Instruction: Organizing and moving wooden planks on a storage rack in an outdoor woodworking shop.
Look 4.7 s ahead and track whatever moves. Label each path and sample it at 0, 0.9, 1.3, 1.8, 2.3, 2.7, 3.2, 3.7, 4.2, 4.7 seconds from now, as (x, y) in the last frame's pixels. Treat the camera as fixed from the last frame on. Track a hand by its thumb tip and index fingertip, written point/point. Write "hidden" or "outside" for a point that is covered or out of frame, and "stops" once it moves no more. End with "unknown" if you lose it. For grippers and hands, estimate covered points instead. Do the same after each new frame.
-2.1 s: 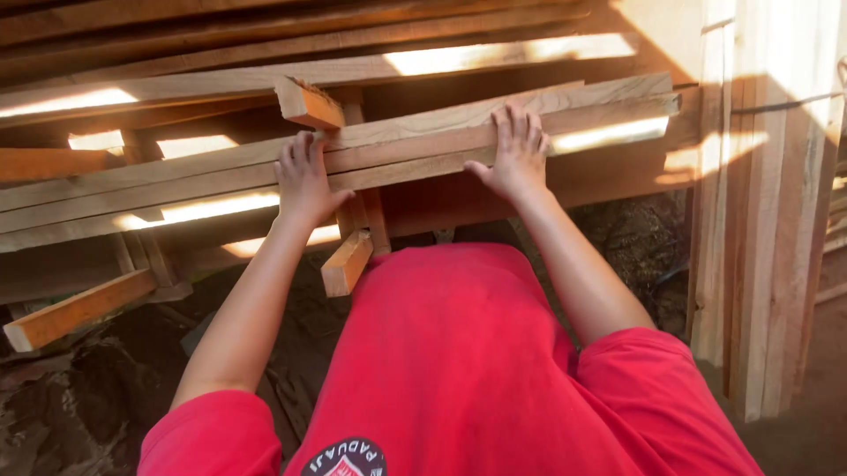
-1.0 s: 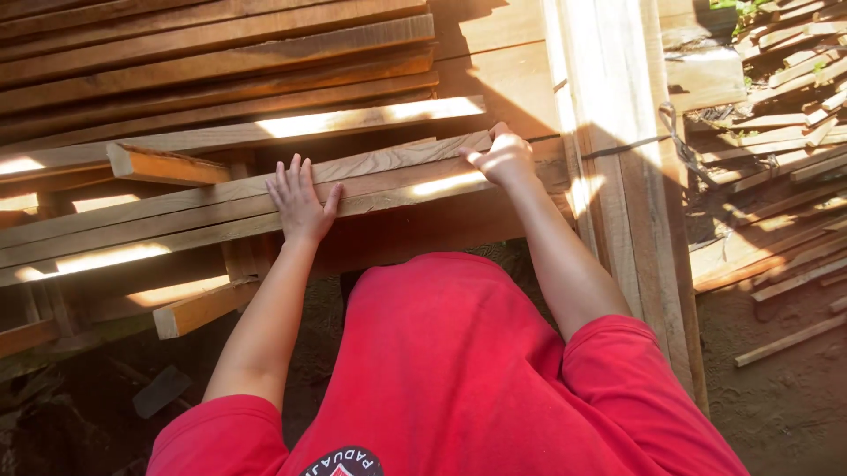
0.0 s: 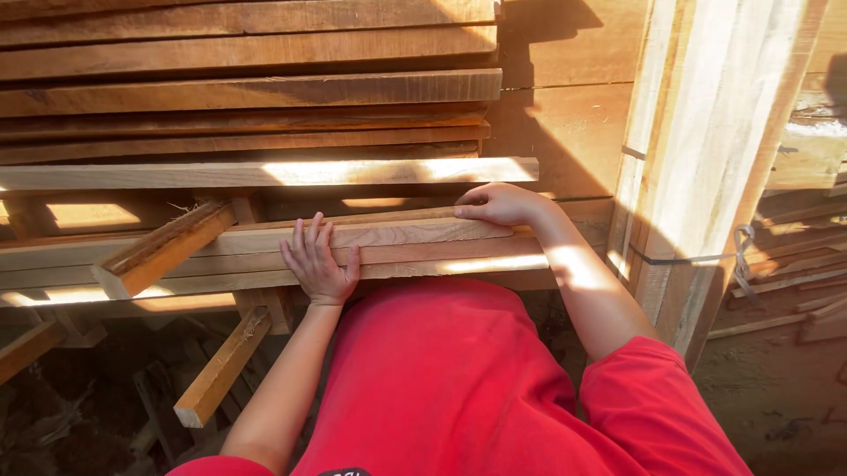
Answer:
bundle of long pale wooden planks: (278, 255) (277, 262) (267, 263) (283, 272) (280, 278) (275, 278) (277, 277) (283, 272) (292, 274) (286, 279)
left hand: (359, 247)/(333, 223) (357, 251)/(333, 229) (354, 251)/(333, 229) (358, 254)/(337, 228) (367, 256)/(335, 231) (367, 255)/(336, 232) (383, 253)/(362, 229) (384, 255)/(362, 231) (384, 250)/(365, 231) (379, 247)/(361, 231)
right hand: (460, 214)/(459, 211) (468, 217)/(463, 208) (478, 215)/(471, 205) (534, 200)/(528, 202) (491, 222)/(493, 209) (487, 228)/(483, 221) (522, 220)/(518, 210) (536, 216)/(534, 215) (528, 218)/(533, 219) (541, 215)/(535, 218)

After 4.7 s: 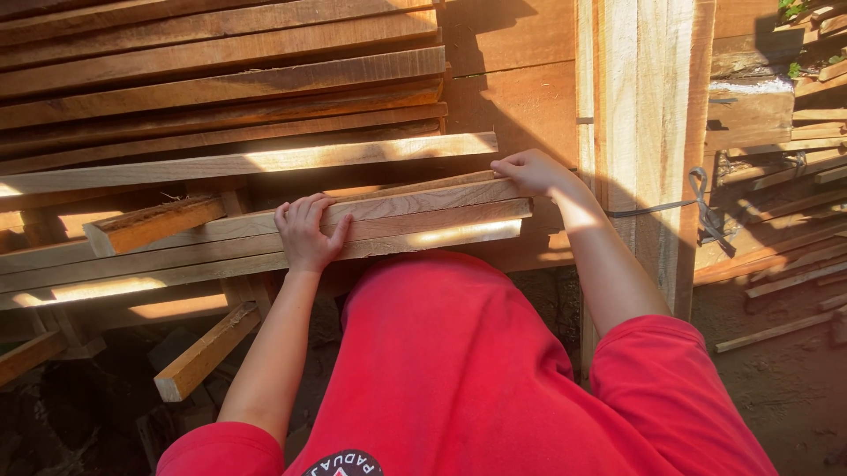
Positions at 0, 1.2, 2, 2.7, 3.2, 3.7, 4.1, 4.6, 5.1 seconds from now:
bundle of long pale wooden planks: (265, 242) (249, 256) (246, 252) (254, 246) (253, 249) (241, 255) (245, 256) (255, 253) (258, 244)
left hand: (351, 215)/(334, 201) (355, 224)/(336, 206) (359, 219)/(340, 202) (367, 224)/(339, 194) (366, 221)/(339, 195) (361, 222)/(335, 196) (353, 229)/(322, 202) (341, 211)/(326, 201) (340, 204)/(324, 197)
right hand: (495, 168)/(494, 177) (473, 191)/(483, 198) (477, 185)/(490, 179) (448, 162)/(473, 164) (491, 161)/(497, 167) (513, 193)/(522, 189) (481, 208)/(491, 206) (516, 172)/(516, 178) (501, 186)/(482, 191)

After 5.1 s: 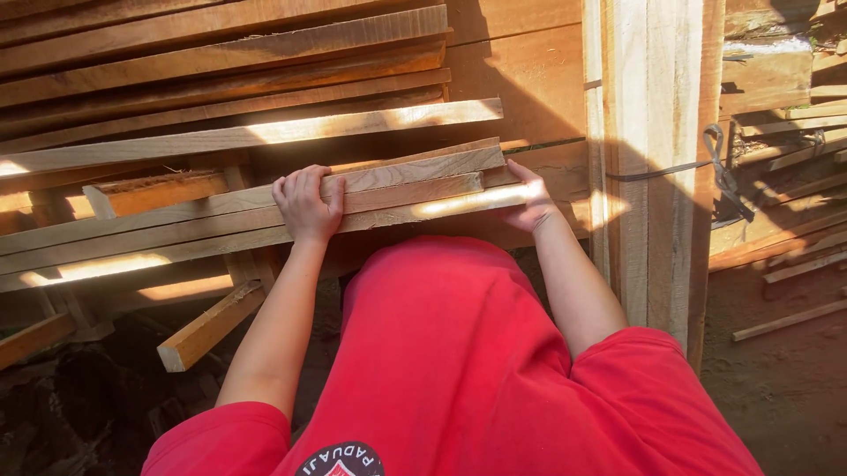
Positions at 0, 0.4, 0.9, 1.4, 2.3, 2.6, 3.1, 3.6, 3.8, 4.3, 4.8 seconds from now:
left hand: (346, 177)/(330, 171) (349, 177)/(331, 169) (366, 214)/(335, 168) (374, 213)/(360, 190) (376, 208)/(360, 187) (375, 208)/(360, 188) (377, 206)/(361, 186) (376, 206)/(363, 187) (380, 205)/(366, 185) (406, 200)/(393, 180) (425, 196)/(414, 176)
right hand: (509, 158)/(490, 164) (514, 167)/(514, 163) (496, 174)/(494, 168) (496, 174)/(495, 166) (523, 146)/(515, 139) (490, 125)/(497, 148) (478, 128)/(487, 142) (473, 128)/(483, 146) (465, 132)/(481, 150) (486, 127)/(487, 149) (493, 146)/(498, 158)

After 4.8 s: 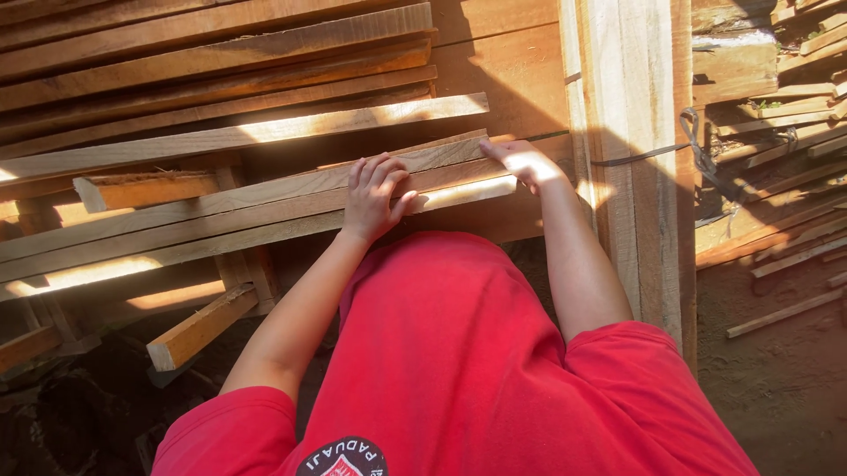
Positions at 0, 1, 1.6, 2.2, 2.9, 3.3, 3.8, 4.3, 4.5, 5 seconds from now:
bundle of long pale wooden planks: (258, 214) (263, 211) (258, 216) (261, 212) (252, 217) (249, 220) (245, 226) stops
left hand: (417, 193)/(406, 174) (406, 201)/(383, 154) (406, 215)/(384, 155) (400, 218)/(387, 152) (372, 189)/(350, 152) (361, 203)/(330, 165) (360, 203)/(332, 168) (363, 232)/(346, 177) stops
right hand: (483, 140)/(489, 153) (464, 161)/(482, 161) (498, 133)/(498, 141) (470, 160)/(499, 168) (502, 178)/(506, 172) (499, 181)/(503, 183) (469, 190)/(471, 192) (447, 218)/(450, 198) (455, 214)/(458, 196) (477, 208)/(477, 195)

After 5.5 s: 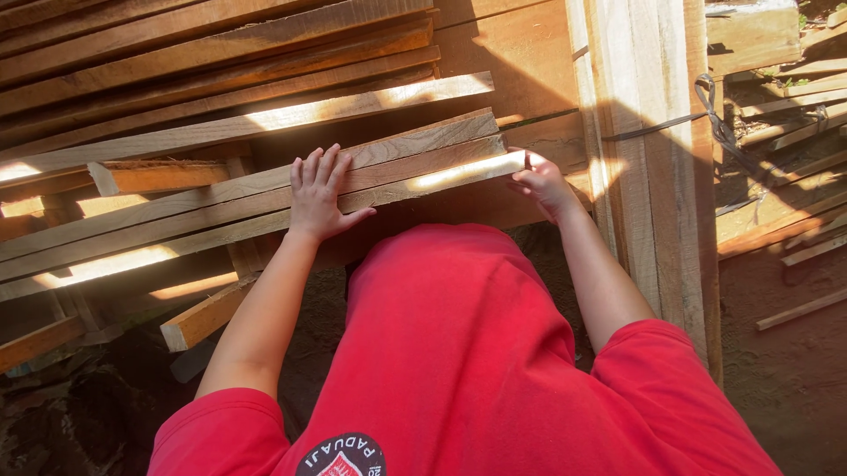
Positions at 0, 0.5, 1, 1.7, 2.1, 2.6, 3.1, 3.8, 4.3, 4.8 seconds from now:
right hand: (514, 177)/(513, 152) (498, 176)/(504, 167) (504, 168)/(503, 161) (492, 172)/(491, 159) (494, 171)/(493, 156) (496, 174)/(500, 159) (495, 104)/(489, 108) (482, 166)/(486, 170) (488, 162)/(486, 168) (494, 161)/(493, 161)

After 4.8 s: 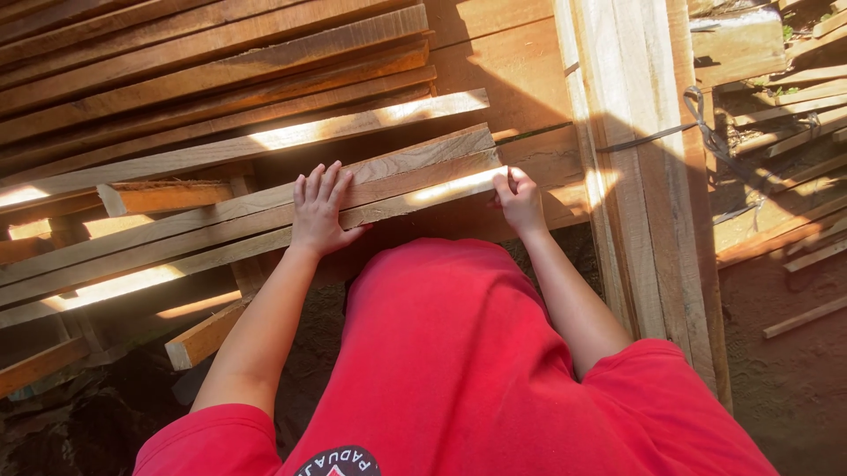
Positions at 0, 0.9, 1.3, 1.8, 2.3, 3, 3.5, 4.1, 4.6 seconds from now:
bundle of long pale wooden planks: (257, 222) (260, 221) (257, 221) (255, 222) (253, 219) (256, 217) (247, 224) (214, 228) (204, 228)
left hand: (365, 228)/(350, 172) (367, 229)/(352, 174) (365, 230)/(351, 174) (364, 229)/(350, 174) (364, 227)/(347, 172) (364, 226)/(349, 170) (365, 226)/(350, 162) (297, 246)/(294, 168) (200, 239)/(185, 226)
right hand: (492, 179)/(490, 178) (495, 115)/(477, 128) (498, 103)/(478, 120) (499, 109)/(501, 119) (485, 113)/(482, 114) (468, 124)/(483, 106) (371, 231)/(350, 166) (360, 225)/(342, 154) (359, 220)/(336, 153)

